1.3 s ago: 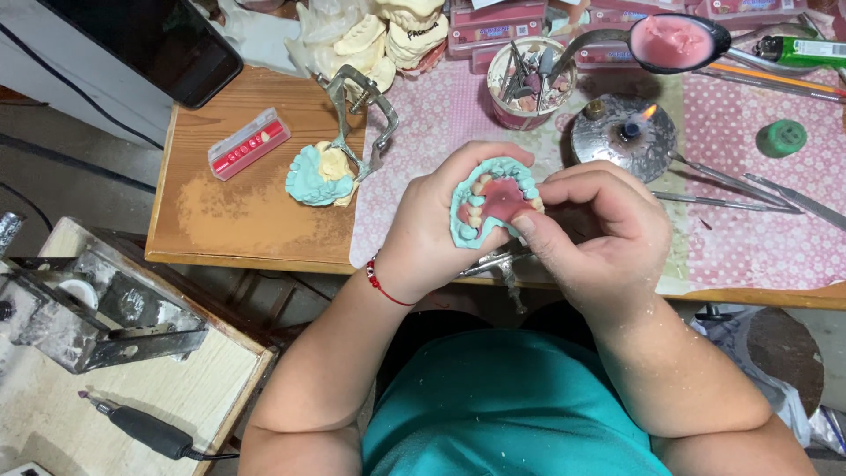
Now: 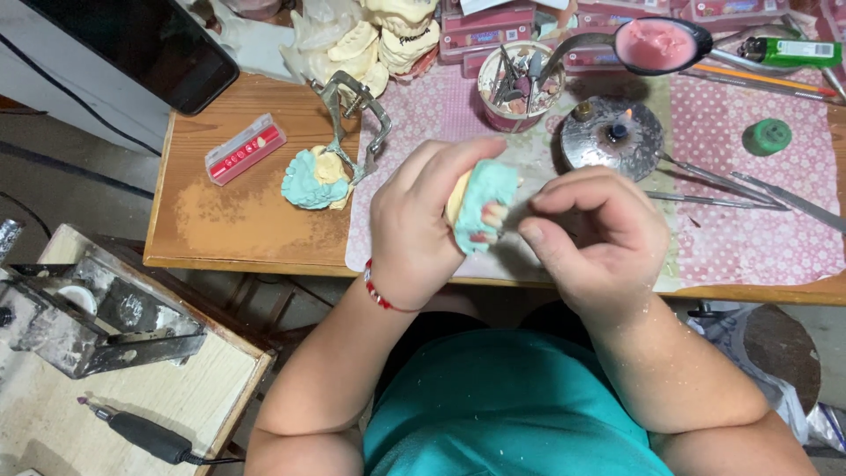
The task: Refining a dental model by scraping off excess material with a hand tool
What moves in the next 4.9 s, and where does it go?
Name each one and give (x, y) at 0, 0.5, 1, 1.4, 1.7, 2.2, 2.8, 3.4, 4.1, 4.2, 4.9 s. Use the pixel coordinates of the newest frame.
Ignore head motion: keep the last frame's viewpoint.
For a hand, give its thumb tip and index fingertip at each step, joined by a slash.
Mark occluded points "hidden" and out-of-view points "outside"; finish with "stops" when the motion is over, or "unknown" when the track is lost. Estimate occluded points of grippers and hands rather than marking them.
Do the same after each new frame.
teal and cream dental model with pink wax and teeth: (481, 206) (508, 196) (507, 199) (504, 195) (491, 192) (498, 197) (498, 201) stops
thin metal carving tool: (711, 201) (711, 201) (711, 201) (711, 201) (704, 206) (696, 211) (713, 238) (653, 250) (652, 251) (652, 251) (677, 226)
left hand: (506, 203)/(497, 150) (481, 153)/(522, 134) (480, 158)/(514, 147) (481, 158)/(509, 141) (473, 153)/(495, 138) (452, 160)/(508, 141) (429, 165)/(509, 134) (438, 151)/(511, 123) (450, 149)/(509, 126) (444, 149)/(510, 126) (443, 158)/(509, 132)
right hand: (524, 220)/(546, 204) (518, 232)/(519, 210) (521, 229)/(509, 207) (507, 230)/(506, 202) (645, 184)/(644, 180) (716, 215)/(712, 211) (634, 239)/(679, 226) (612, 238)/(655, 244) (601, 257)/(640, 247) (601, 256)/(639, 245) (638, 226)/(681, 220)

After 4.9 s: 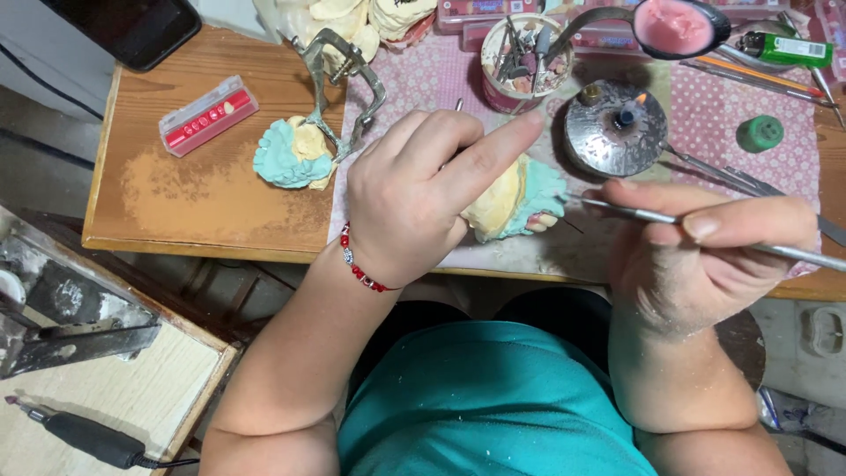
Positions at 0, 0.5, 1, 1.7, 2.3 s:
teal and cream dental model with pink wax and teeth: (516, 198) (526, 200) (516, 205) (344, 163) (414, 172)
thin metal carving tool: (714, 231) (764, 275) (825, 303) outside outside
left hand: (451, 143)/(532, 118) (457, 142)/(540, 123) (462, 154)/(533, 134) (360, 106)/(366, 126) (446, 141)/(429, 104)
right hand: (668, 229)/(710, 224) (646, 247)/(689, 244) (665, 247)/(701, 255) outside outside

